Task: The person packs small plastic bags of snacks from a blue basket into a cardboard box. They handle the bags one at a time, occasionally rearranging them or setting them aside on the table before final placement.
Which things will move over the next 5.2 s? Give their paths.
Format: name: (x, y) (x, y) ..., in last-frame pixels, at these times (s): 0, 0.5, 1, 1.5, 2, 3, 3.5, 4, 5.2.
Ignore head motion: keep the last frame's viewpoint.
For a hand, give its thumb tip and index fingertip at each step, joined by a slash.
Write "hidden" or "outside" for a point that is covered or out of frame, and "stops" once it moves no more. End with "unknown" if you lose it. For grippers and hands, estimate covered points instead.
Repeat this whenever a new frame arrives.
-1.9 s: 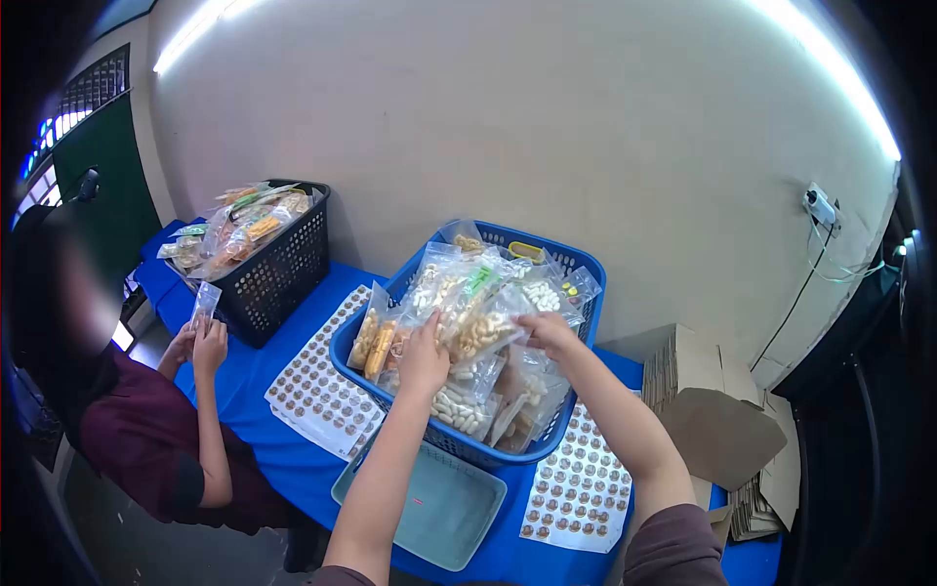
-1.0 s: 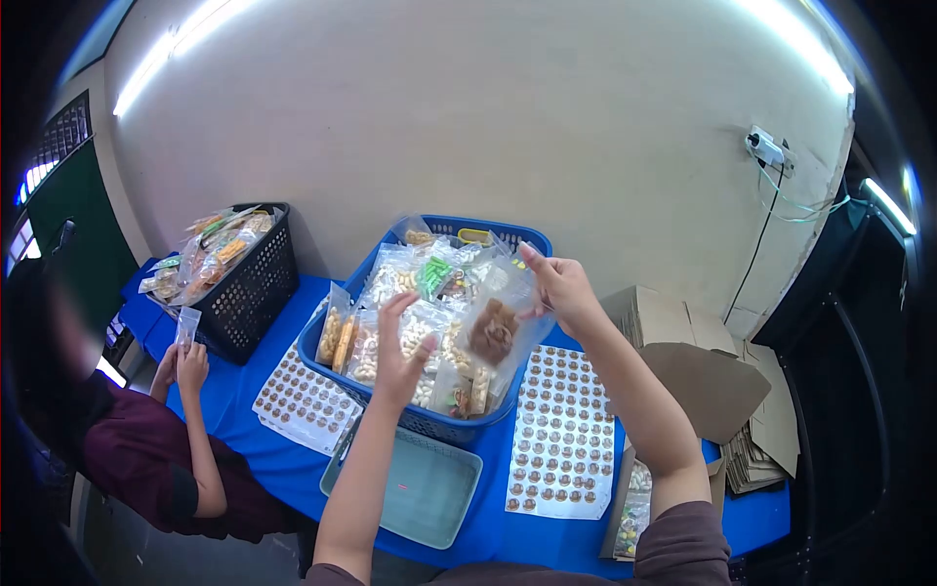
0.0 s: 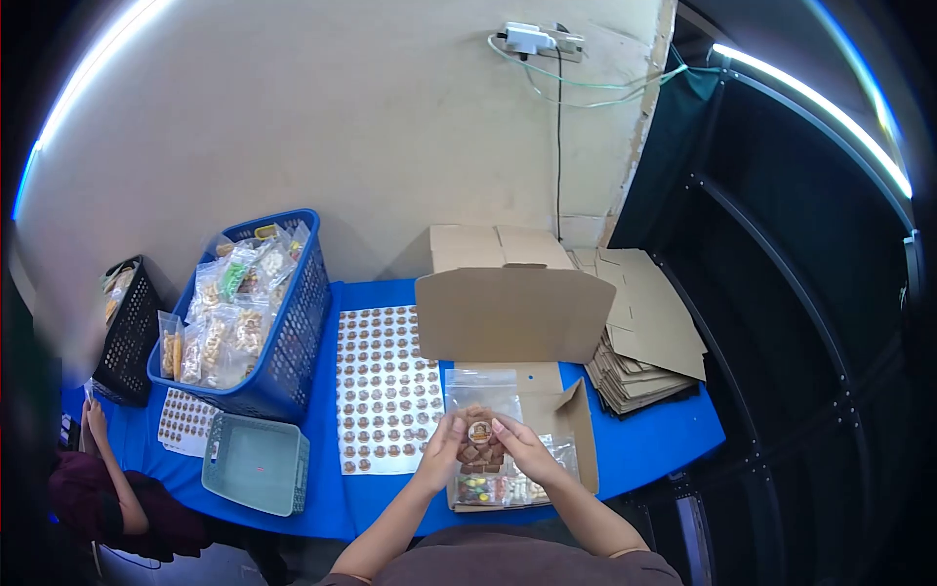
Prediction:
clear bag of brown snacks: (482, 428) (527, 436) (505, 441) (520, 429) (525, 439) (507, 430) (517, 445) (520, 452) (541, 458)
left hand: (467, 426)/(475, 416) (534, 452)/(523, 421) (494, 422)/(497, 417) (540, 448)/(511, 406) (522, 439)/(526, 432) (509, 435)/(503, 423) (509, 440)/(511, 433) (512, 446)/(517, 441) (549, 470)/(538, 438)
right hand: (489, 432)/(478, 423) (540, 424)/(532, 416) (531, 424)/(509, 425) (524, 437)/(519, 405) (535, 433)/(529, 429) (540, 419)/(538, 395) (528, 434)/(510, 432) (532, 445)/(514, 439) (543, 445)/(532, 420)

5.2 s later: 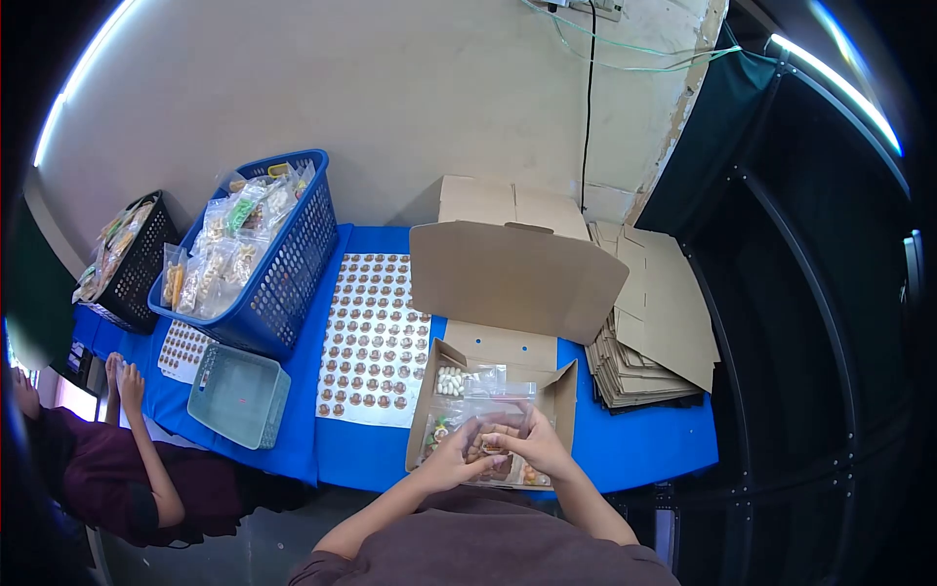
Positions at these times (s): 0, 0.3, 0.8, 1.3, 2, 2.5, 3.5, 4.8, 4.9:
clear bag of brown snacks: (495, 442) (489, 437) (495, 445) (488, 459) (481, 409) (489, 433) (480, 406) (493, 423) (483, 417)
left hand: (500, 458)/(499, 419) (490, 441)/(491, 412) (494, 469)/(478, 411) (476, 434)/(482, 435) (490, 439)/(475, 387) (486, 421)/(492, 418) (492, 428)/(492, 394) (479, 431)/(488, 419) (477, 430)/(471, 411)
right hand: (496, 429)/(494, 399) (495, 424)/(515, 379) (518, 403)/(510, 398) (509, 427)/(494, 437) (486, 419)/(483, 390) (494, 418)/(485, 410) (487, 408)/(495, 378) (513, 396)/(503, 389) (506, 405)/(491, 404)

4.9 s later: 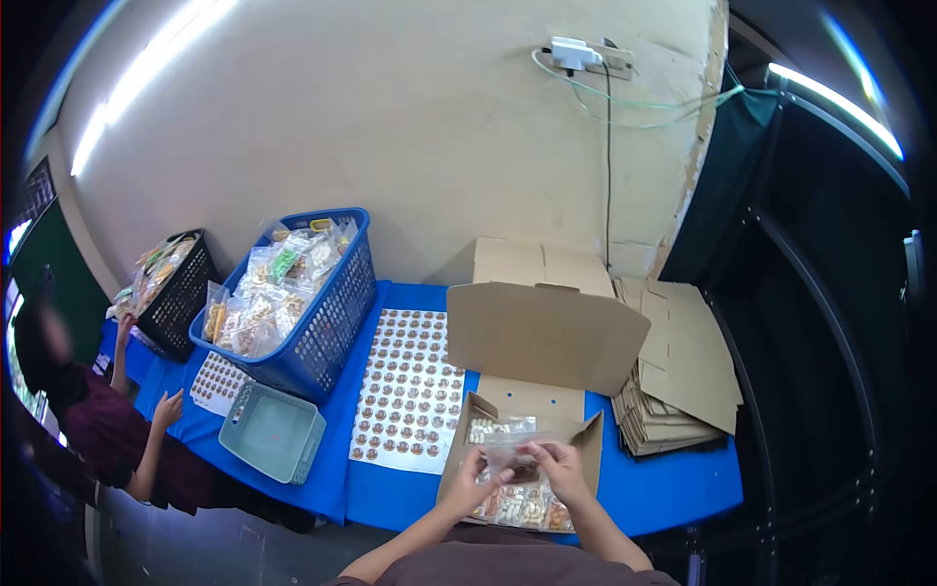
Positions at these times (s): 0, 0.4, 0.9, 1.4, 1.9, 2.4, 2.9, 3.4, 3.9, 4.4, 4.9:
clear bag of brown snacks: (512, 460) (516, 462) (512, 465) (512, 477) (506, 457) (501, 480) (514, 464) (524, 475) (509, 489) (517, 459) (522, 463)
left hand: (507, 472)/(502, 455) (476, 443)/(479, 435) (521, 479)/(520, 447) (495, 458)/(504, 454) (520, 481)/(502, 436) (499, 473)/(501, 469) (515, 479)/(514, 461) (515, 479)/(518, 464) (493, 460)/(502, 458) (520, 471)/(518, 438) (532, 476)/(528, 444)
right hand: (534, 449)/(521, 448) (537, 454)/(519, 453) (519, 464)/(525, 441) (535, 455)/(520, 446) (508, 470)/(503, 443) (511, 469)/(499, 460) (549, 446)/(532, 428) (545, 447)/(531, 448) (533, 462)/(510, 465) (527, 463)/(521, 441) (531, 458)/(535, 436)

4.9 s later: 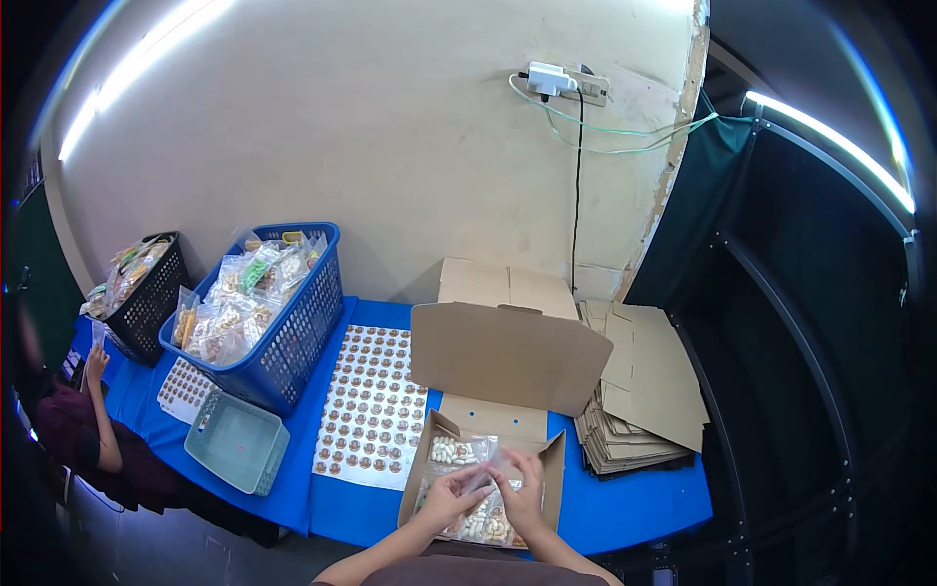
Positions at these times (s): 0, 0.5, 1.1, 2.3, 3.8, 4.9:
clear bag of brown snacks: (482, 479) (477, 495) (473, 473) (472, 472) (503, 458) (508, 461)
left hand: (491, 492)/(488, 461) (458, 463)/(484, 458) (491, 499)/(475, 459) (469, 478)/(472, 469) (458, 502)/(462, 497) (445, 536)/(440, 532)
right hand: (490, 474)/(494, 453) (503, 466)/(488, 461) (482, 482)/(486, 455) (491, 474)/(493, 449) (529, 461)/(520, 461) (484, 454)/(483, 437)

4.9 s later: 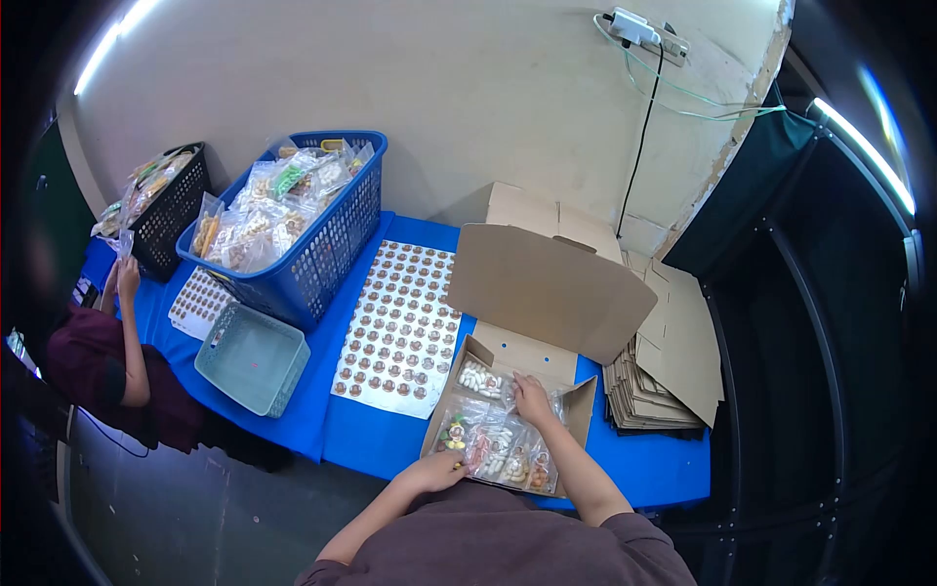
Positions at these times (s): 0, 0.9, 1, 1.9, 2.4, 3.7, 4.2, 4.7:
clear bag of multicoloured candies: (284, 234) (284, 234) (284, 234) (255, 224) (382, 404) (481, 418) (508, 458) (513, 443)
left hand: (469, 473)/(463, 468) (332, 350)/(340, 339) (286, 310)/(291, 298) (234, 239)/(235, 230) (347, 400)/(357, 391) (482, 425)/(476, 405) (511, 438)/(506, 422) (502, 409)/(510, 400)
right hand: (514, 390)/(515, 371) (510, 406)/(515, 391) (504, 409)/(506, 400) (501, 420)/(503, 409) (413, 399)/(409, 387) (485, 414)/(480, 397) (518, 435)/(512, 429) (542, 422)/(523, 411)

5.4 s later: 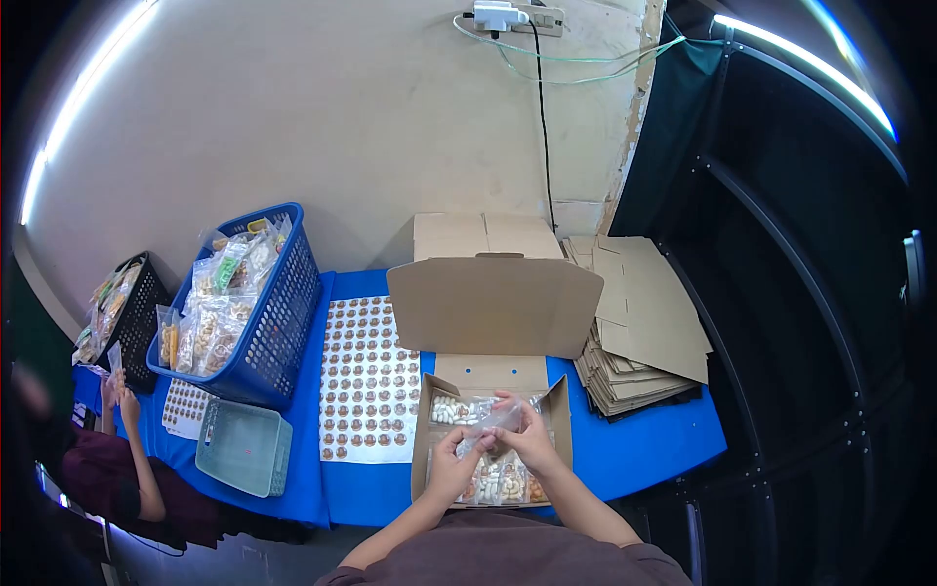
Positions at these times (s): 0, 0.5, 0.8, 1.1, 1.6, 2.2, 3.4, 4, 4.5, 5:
clear bag of multicoloured candies: (490, 434) (479, 439) (483, 420) (478, 433) (489, 449) (476, 440) (452, 428) (462, 418) (458, 410) (453, 410)
left hand: (490, 441)/(488, 438) (455, 427)/(467, 429) (471, 440)/(467, 414) (491, 451)/(478, 426) (474, 440)/(477, 440) (476, 444)/(474, 432) (431, 422)/(402, 396) (428, 432)/(424, 417) (356, 407)/(346, 391) (211, 321)/(195, 305)
right hand: (491, 430)/(494, 409) (499, 422)/(486, 422) (498, 422)/(486, 408) (485, 430)/(490, 408) (493, 431)/(485, 430) (487, 434)/(487, 406) (488, 448)/(479, 445) (488, 426)/(485, 423) (481, 415)/(501, 409) (545, 423)/(566, 397)

